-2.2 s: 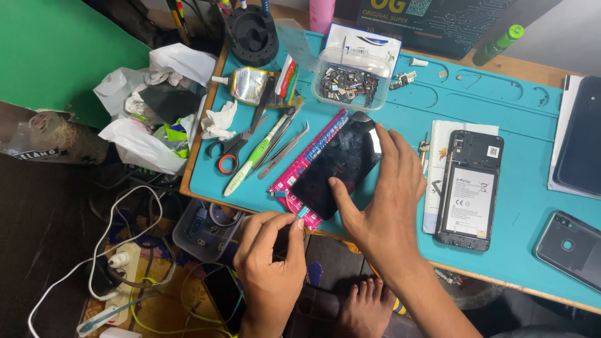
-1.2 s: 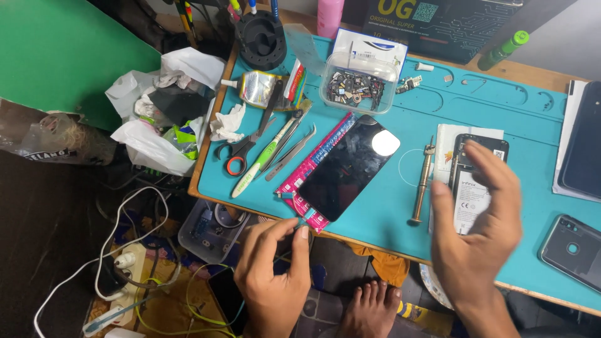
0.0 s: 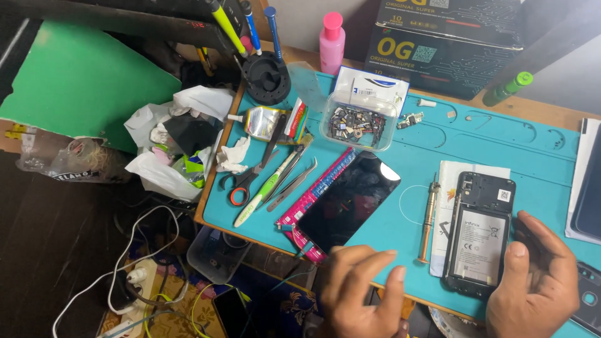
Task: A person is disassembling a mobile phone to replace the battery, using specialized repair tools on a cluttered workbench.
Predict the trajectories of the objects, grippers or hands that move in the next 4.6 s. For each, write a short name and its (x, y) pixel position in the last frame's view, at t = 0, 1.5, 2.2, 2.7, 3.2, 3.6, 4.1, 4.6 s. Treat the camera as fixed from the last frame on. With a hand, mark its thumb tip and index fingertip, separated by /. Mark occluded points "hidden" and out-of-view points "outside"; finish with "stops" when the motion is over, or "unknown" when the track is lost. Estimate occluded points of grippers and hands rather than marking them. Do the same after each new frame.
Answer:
left hand: (397, 266)/(389, 253) (329, 267)/(260, 229) (335, 263)/(264, 228) (335, 262)/(265, 227) stops
right hand: (520, 242)/(529, 220) (511, 239)/(523, 219) stops

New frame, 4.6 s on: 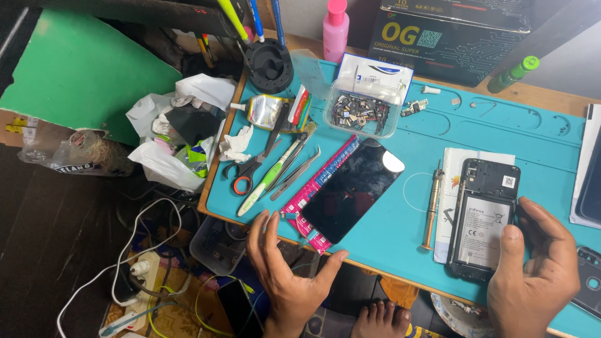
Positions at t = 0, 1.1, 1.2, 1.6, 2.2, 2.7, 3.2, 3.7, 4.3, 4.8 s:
brass precision screwdriver: (433, 207) (433, 207) (433, 207) (433, 207) (433, 207) (444, 199) (461, 244) (463, 246) (469, 242) (470, 244)
left hand: (343, 250)/(276, 215) (342, 251)/(277, 214) (343, 251)/(277, 214) (345, 252)/(279, 216) (446, 232)/(440, 207) (439, 217)/(439, 195) (447, 258)/(456, 239) (444, 262)/(455, 244) (453, 258)/(464, 241) (453, 257)/(465, 242)
right hand: (516, 227)/(530, 208) (513, 225)/(528, 207) (513, 225)/(529, 206) (513, 225)/(529, 206) (510, 227)/(528, 205) (500, 226)/(530, 198) (486, 239)/(482, 225) (483, 237)/(478, 241) (489, 236)/(478, 234) (493, 233)/(482, 235)

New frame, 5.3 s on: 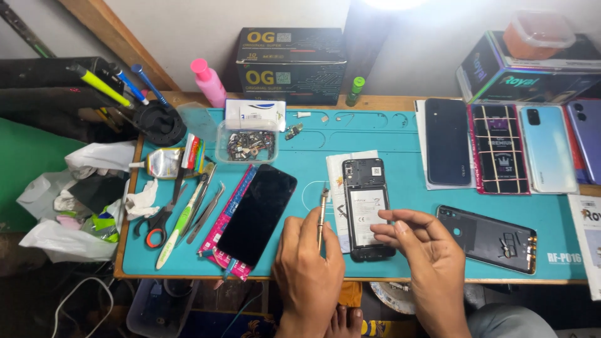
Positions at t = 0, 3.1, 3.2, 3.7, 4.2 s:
brass precision screwdriver: (321, 218) hidden hidden (337, 229) (337, 229)
left hand: (323, 226)/(321, 210) outside outside outside (467, 275)/(480, 238)
right hand: (401, 222)/(392, 214) outside outside outside outside/(557, 336)

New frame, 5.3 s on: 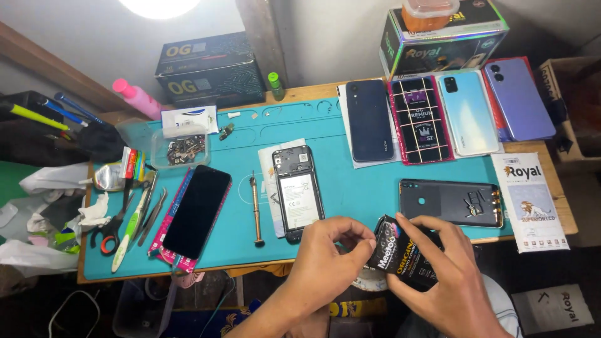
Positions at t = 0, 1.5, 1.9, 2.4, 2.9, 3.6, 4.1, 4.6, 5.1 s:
black Meetoo box: (406, 253) (394, 244) (380, 242) (382, 242) (387, 233) hidden hidden (332, 204) (332, 204)
cracked phone screen with frame: hidden hidden hidden (345, 208) (308, 180) (374, 216) (378, 220) (442, 214) (457, 215)
left hand: (370, 239)/(377, 246) (363, 229)/(369, 231) (356, 220)/(355, 231) (323, 192)/(327, 206) (257, 149)/(272, 152) (344, 177)/(346, 185) (344, 182)/(338, 187) (382, 242)/(344, 192) (375, 220)/(362, 205)
right hand: (394, 269)/(398, 215) (373, 267)/(396, 213) (369, 261)/(381, 209) (371, 261)/(390, 208) (370, 250)/(396, 200) (371, 264)/(402, 210) (370, 248)/(393, 201) (463, 237)/(447, 211) (490, 238)/(458, 213)

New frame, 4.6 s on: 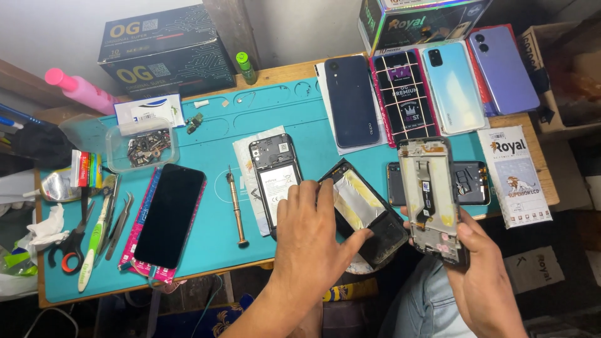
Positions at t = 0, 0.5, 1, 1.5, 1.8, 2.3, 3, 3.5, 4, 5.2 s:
cracked phone screen with frame: (430, 199) (445, 199) (360, 210) (350, 204) stops
loose Infinix battery: (357, 199) (363, 203) (306, 189) (323, 221) (347, 235) (333, 257) (307, 236) (297, 242) (308, 234) (312, 265)
curved silver tweezers: (119, 226) (119, 226) (119, 226) (119, 226) (119, 226) (119, 226) (119, 218) (139, 201) (119, 213) (246, 274)
left hand: (370, 232)/(328, 183) (362, 211)/(347, 197) (296, 190)/(295, 172) (300, 240)/(300, 239) (299, 279)/(310, 233) (305, 251)/(301, 223) (102, 235)/(106, 225) (133, 207)/(126, 211) (110, 211)/(112, 211) (242, 279)/(228, 277)
right hand: (453, 222)/(434, 195) (479, 221)/(445, 196) (387, 211)/(372, 197) (369, 233)/(345, 217) (361, 233)/(354, 212) (335, 250)/(330, 238) (299, 230)/(302, 205) (281, 234)/(290, 202) (297, 231)/(300, 204) (291, 266)/(282, 224)

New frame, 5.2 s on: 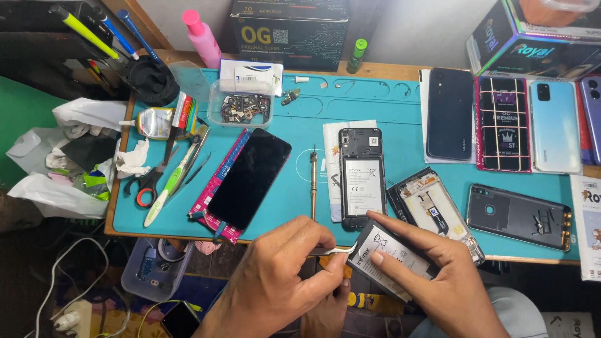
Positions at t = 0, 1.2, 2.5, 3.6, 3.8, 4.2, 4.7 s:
loose Infinix battery: (393, 261) (395, 272) (394, 280) (404, 268) (405, 267) (408, 266) (410, 263)
curved silver tweezers: (331, 252) (331, 261) (360, 277) (375, 256) (373, 249) (351, 229) (379, 238)
left hand: (341, 254)/(327, 249) (344, 263)/(335, 260) (341, 269)/(348, 271) (367, 252)/(366, 252) (363, 243)/(368, 241) (366, 234)/(375, 225) (372, 238)/(376, 238)
right hand: (375, 256)/(367, 214) (377, 264)/(362, 225) (375, 279)/(365, 235) (383, 265)/(378, 220) (384, 262)/(379, 220) (390, 259)/(383, 220) (389, 259)/(387, 217)

